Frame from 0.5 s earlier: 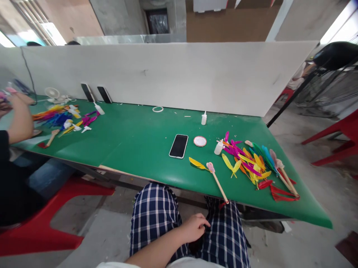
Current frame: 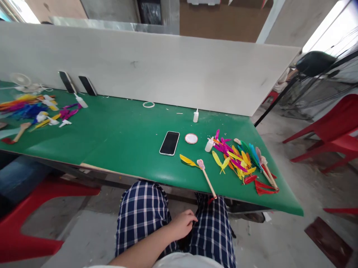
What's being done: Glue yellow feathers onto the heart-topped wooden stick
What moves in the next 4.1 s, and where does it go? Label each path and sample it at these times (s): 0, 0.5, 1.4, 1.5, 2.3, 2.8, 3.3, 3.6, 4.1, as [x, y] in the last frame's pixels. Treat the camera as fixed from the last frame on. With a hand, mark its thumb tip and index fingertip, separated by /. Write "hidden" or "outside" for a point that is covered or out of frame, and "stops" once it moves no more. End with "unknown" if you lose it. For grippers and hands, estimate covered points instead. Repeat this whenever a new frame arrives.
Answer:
yellow feather: [217, 159] [217, 159] [217, 159] [217, 159] [217, 159] [217, 159] [217, 159] [216, 157] [195, 136]
left hand: [190, 222]/[199, 223] [191, 177]/[199, 176] [183, 159]/[185, 152] [183, 159]/[184, 152] [181, 160]/[183, 153] [181, 160]/[183, 154] [185, 151]/[189, 145] [198, 142]/[203, 138] [199, 141]/[199, 144]

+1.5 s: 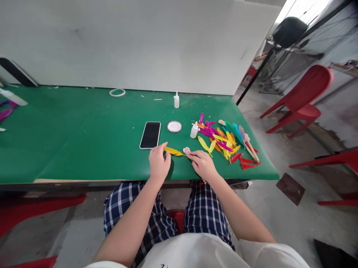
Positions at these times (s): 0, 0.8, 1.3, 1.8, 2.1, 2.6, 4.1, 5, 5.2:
yellow feather: [203, 144] [203, 144] [203, 144] [203, 144] [202, 143] [176, 124] [181, 144] stops
glue bottle with yellow label: [194, 131] [194, 131] [194, 131] [194, 131] [194, 131] hidden [205, 119] [201, 124] [200, 125]
left hand: [168, 151]/[168, 143] [166, 152]/[167, 145] [165, 153]/[167, 146] [168, 142]/[171, 135] [181, 130]/[186, 124] [181, 129]/[183, 132] [182, 142]/[187, 136] stops
right hand: [194, 160]/[187, 156] [193, 161]/[186, 158] [189, 160]/[183, 153] [206, 145]/[207, 140] [206, 146]/[205, 140] [183, 131]/[184, 125] [199, 123]/[206, 118] [193, 126]/[199, 122] [193, 126]/[198, 123]

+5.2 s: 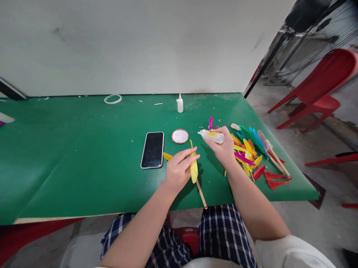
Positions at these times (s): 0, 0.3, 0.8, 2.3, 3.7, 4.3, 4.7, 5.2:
yellow feather: [194, 167] [194, 168] [194, 168] [196, 174] [196, 175] stops
glue bottle with yellow label: [214, 137] [213, 137] [209, 140] [221, 134] [221, 134] [222, 133] [225, 137] [225, 141]
left hand: [195, 161]/[201, 156] [195, 161]/[201, 156] [197, 162]/[202, 157] [201, 166]/[207, 164] [201, 167]/[207, 165] [201, 166]/[207, 165] [200, 166]/[206, 163] [199, 167]/[206, 162]
right hand: [205, 139]/[212, 134] [203, 139]/[210, 136] [208, 138]/[206, 133] [227, 126]/[218, 134] [226, 127]/[223, 138] [229, 126]/[220, 133] [222, 137]/[220, 135] [219, 140]/[219, 138]

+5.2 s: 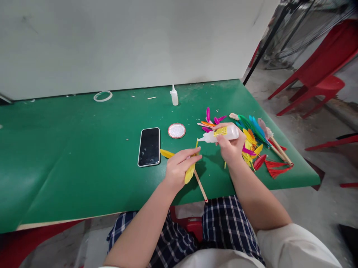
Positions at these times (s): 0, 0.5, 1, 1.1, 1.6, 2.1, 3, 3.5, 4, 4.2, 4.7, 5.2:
glue bottle with yellow label: [223, 133] [218, 127] [215, 129] [217, 129] [228, 135] [227, 139] [227, 135] [228, 136] [234, 131] [230, 132] [229, 133] [234, 126]
left hand: [197, 162]/[204, 157] [200, 166]/[208, 162] [200, 166]/[209, 163] [200, 166]/[209, 162] [199, 165]/[207, 160] [199, 165]/[207, 160] [199, 165]/[207, 161] [199, 165]/[207, 161] [196, 164]/[203, 161] stops
right hand: [216, 132]/[216, 130] [221, 115]/[218, 129] [218, 115]/[216, 131] [220, 114]/[218, 130] [221, 133]/[222, 131] [219, 138]/[219, 135] [218, 133]/[220, 131] [218, 133]/[219, 132] [231, 126]/[226, 127] [227, 128]/[223, 127] [227, 128]/[222, 128] [230, 121]/[229, 122]

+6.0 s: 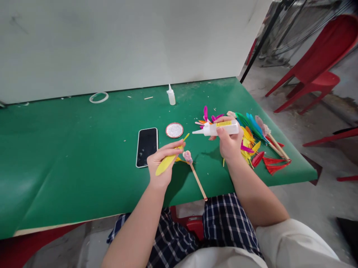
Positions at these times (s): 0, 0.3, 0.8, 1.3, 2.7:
yellow feather: [167, 162] [160, 152] [155, 151] [171, 167] [175, 140]
glue bottle with yellow label: [222, 129] [215, 130] [206, 136] [210, 133] [199, 129]
left hand: [181, 152]/[181, 151] [173, 145]/[169, 144] [167, 144]/[166, 144] [180, 157]/[186, 154] [178, 144]/[170, 131]
right hand: [217, 128]/[217, 123] [212, 134]/[210, 124] [197, 141]/[203, 130] [203, 136]/[208, 127] [193, 135]/[198, 128]

